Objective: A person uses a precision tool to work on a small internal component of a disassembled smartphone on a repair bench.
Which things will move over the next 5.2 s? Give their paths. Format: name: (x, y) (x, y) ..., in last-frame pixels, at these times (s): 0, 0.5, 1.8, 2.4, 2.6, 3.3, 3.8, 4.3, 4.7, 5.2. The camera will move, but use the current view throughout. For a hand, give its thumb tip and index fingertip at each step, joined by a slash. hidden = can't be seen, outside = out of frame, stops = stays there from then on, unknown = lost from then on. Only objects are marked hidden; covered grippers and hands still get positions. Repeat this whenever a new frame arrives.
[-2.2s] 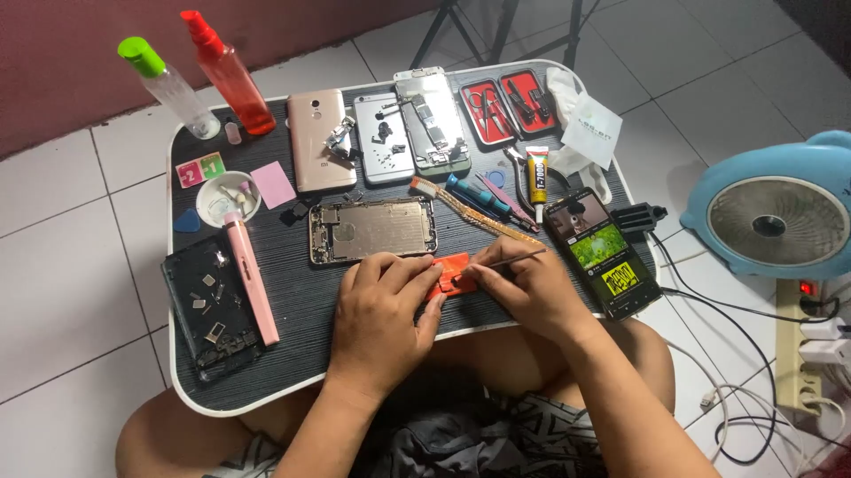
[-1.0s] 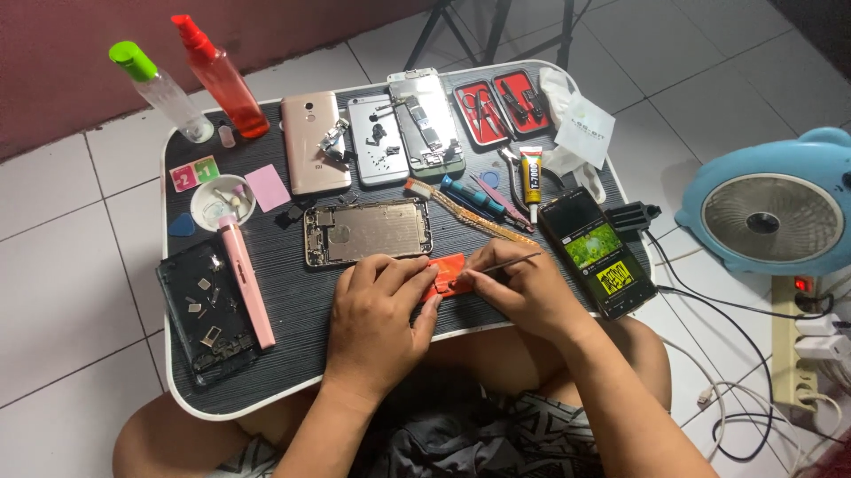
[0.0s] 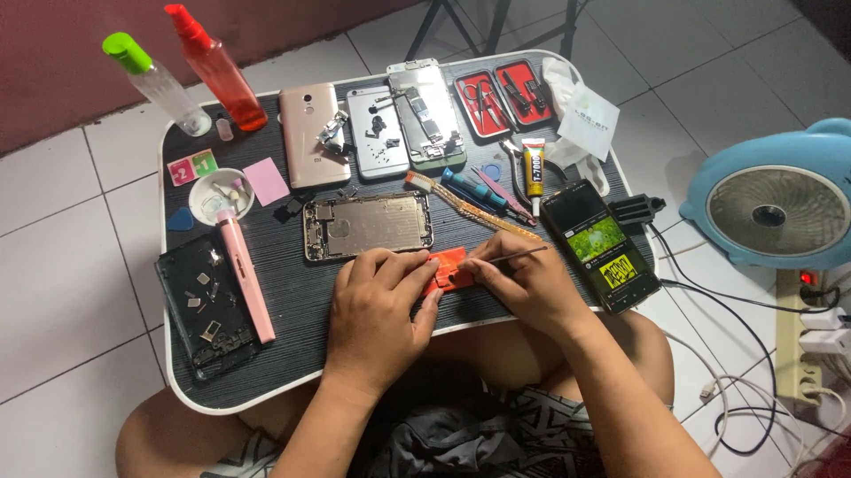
left hand: (439, 293)/(434, 266) (439, 294)/(433, 268) (439, 293)/(434, 268) (439, 294)/(433, 268) (438, 293)/(433, 267) (438, 293)/(434, 268) (439, 294)/(434, 267) (440, 296)/(439, 272) (440, 295)/(431, 284) (441, 294)/(433, 279)

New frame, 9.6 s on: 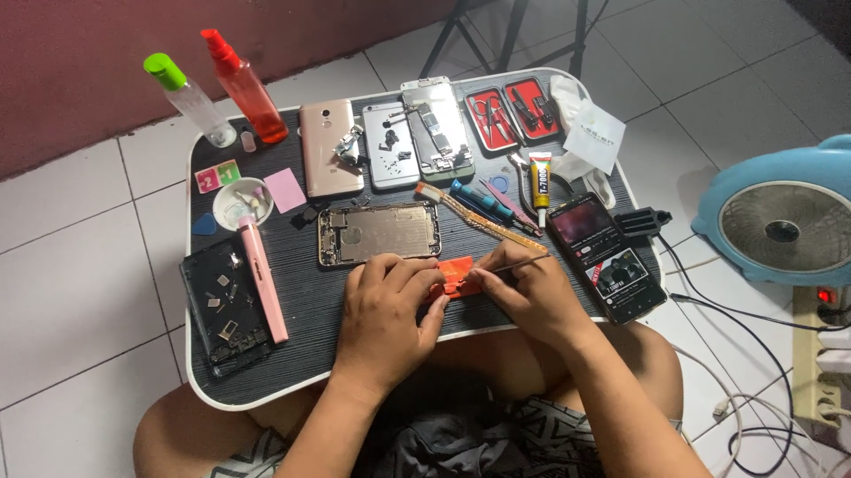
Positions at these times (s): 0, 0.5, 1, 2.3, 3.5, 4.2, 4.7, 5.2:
thin metal precision tool: (508, 268) (503, 270) (507, 268) (618, 299) hidden hidden hidden hidden
flat orange phone battery: (452, 278) (451, 277) (451, 276) (447, 274) (470, 275) stops
left hand: (446, 302)/(442, 282) (444, 300)/(442, 279) (444, 301)/(442, 275) (442, 306)/(456, 280) (444, 285)/(449, 296) (447, 283)/(442, 289) (458, 288)/(445, 283) (459, 285)/(450, 281)
right hand: (474, 275)/(478, 279) (465, 283)/(470, 282) (466, 280)/(472, 282) (579, 284)/(546, 293) (678, 275)/(634, 253) (678, 277)/(638, 254) (694, 277)/(654, 257) (672, 288)/(634, 272)

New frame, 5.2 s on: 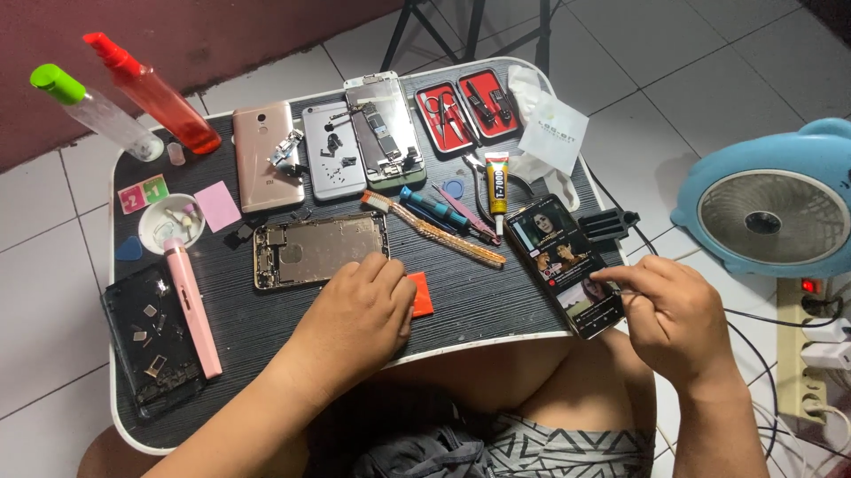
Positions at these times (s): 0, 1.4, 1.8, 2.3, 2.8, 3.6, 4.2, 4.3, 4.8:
left hand: (408, 305)/(398, 301) (380, 314)/(391, 327) (384, 306)/(391, 314) (398, 300)/(396, 303) (399, 305)/(394, 313) (391, 307)/(396, 310) (375, 314)/(387, 328) (375, 315)/(388, 327) (380, 308)/(390, 322)
right hand: (639, 299)/(600, 282) (643, 295)/(603, 275) (628, 281)/(588, 246) (624, 286)/(582, 259) (631, 296)/(593, 282) (626, 289)/(585, 267) (637, 297)/(591, 278) (633, 294)/(588, 272) (634, 292)/(586, 272)

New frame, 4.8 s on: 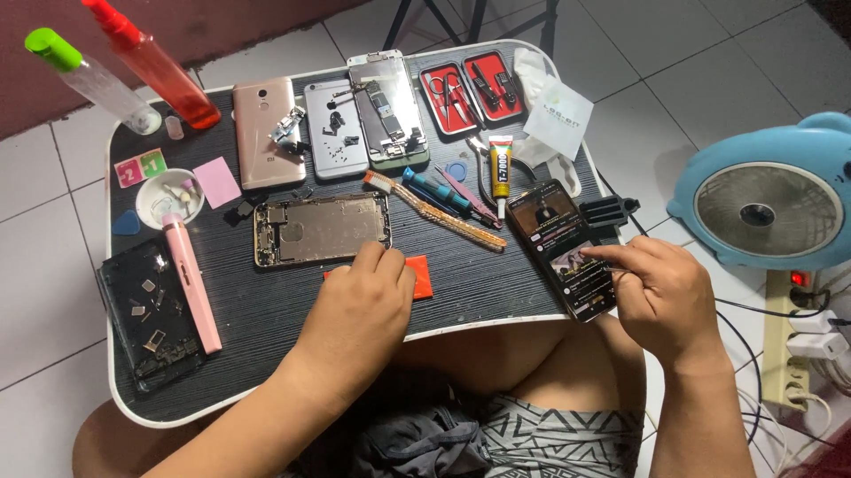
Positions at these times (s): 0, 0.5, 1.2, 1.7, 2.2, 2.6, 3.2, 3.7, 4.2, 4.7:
thin metal precision tool: hidden hidden hidden (759, 341) (463, 299) (459, 277) (451, 275) stops
flat orange phone battery: (418, 276) (418, 276) (418, 276) (404, 277) (378, 280) stops
left hand: (381, 287)/(391, 301) (397, 286)/(394, 291) (380, 293)/(389, 312) (394, 292)/(389, 284) (378, 306)/(375, 269) (376, 303)/(375, 275) (379, 302)/(380, 276) stops
right hand: (632, 276)/(586, 255) (635, 279)/(592, 258) (662, 308)/(616, 285) (727, 316)/(668, 259) (422, 301)/(417, 290) (420, 287)/(424, 280) (412, 282)/(417, 285) stops

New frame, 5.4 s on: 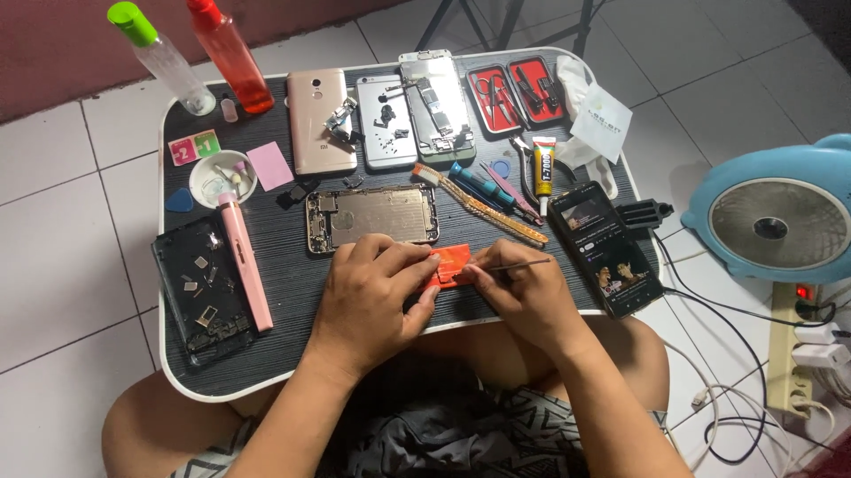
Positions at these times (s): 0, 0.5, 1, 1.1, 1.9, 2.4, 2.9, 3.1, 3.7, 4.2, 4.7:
thin metal precision tool: (505, 267) (508, 263) (507, 269) (507, 267) (507, 266) (508, 264) (508, 266) (507, 269) (505, 271) (529, 271) (530, 262)
left hand: (436, 290)/(435, 266) (436, 291)/(437, 267) (435, 290)/(435, 268) (437, 290)/(435, 268) (435, 289)/(435, 268) (436, 290)/(435, 266) (436, 289)/(437, 266) (437, 290)/(436, 266) (438, 291)/(436, 267) (465, 289)/(456, 263) (466, 289)/(466, 258)
right hand: (467, 272)/(475, 276) (468, 269)/(475, 275) (466, 275)/(472, 278) (465, 275)/(473, 278) (465, 275)/(474, 278) (468, 271)/(473, 277) (470, 272)/(476, 277) (466, 277)/(474, 278) (463, 276)/(472, 278) (490, 267)/(494, 269) (490, 263)/(492, 267)

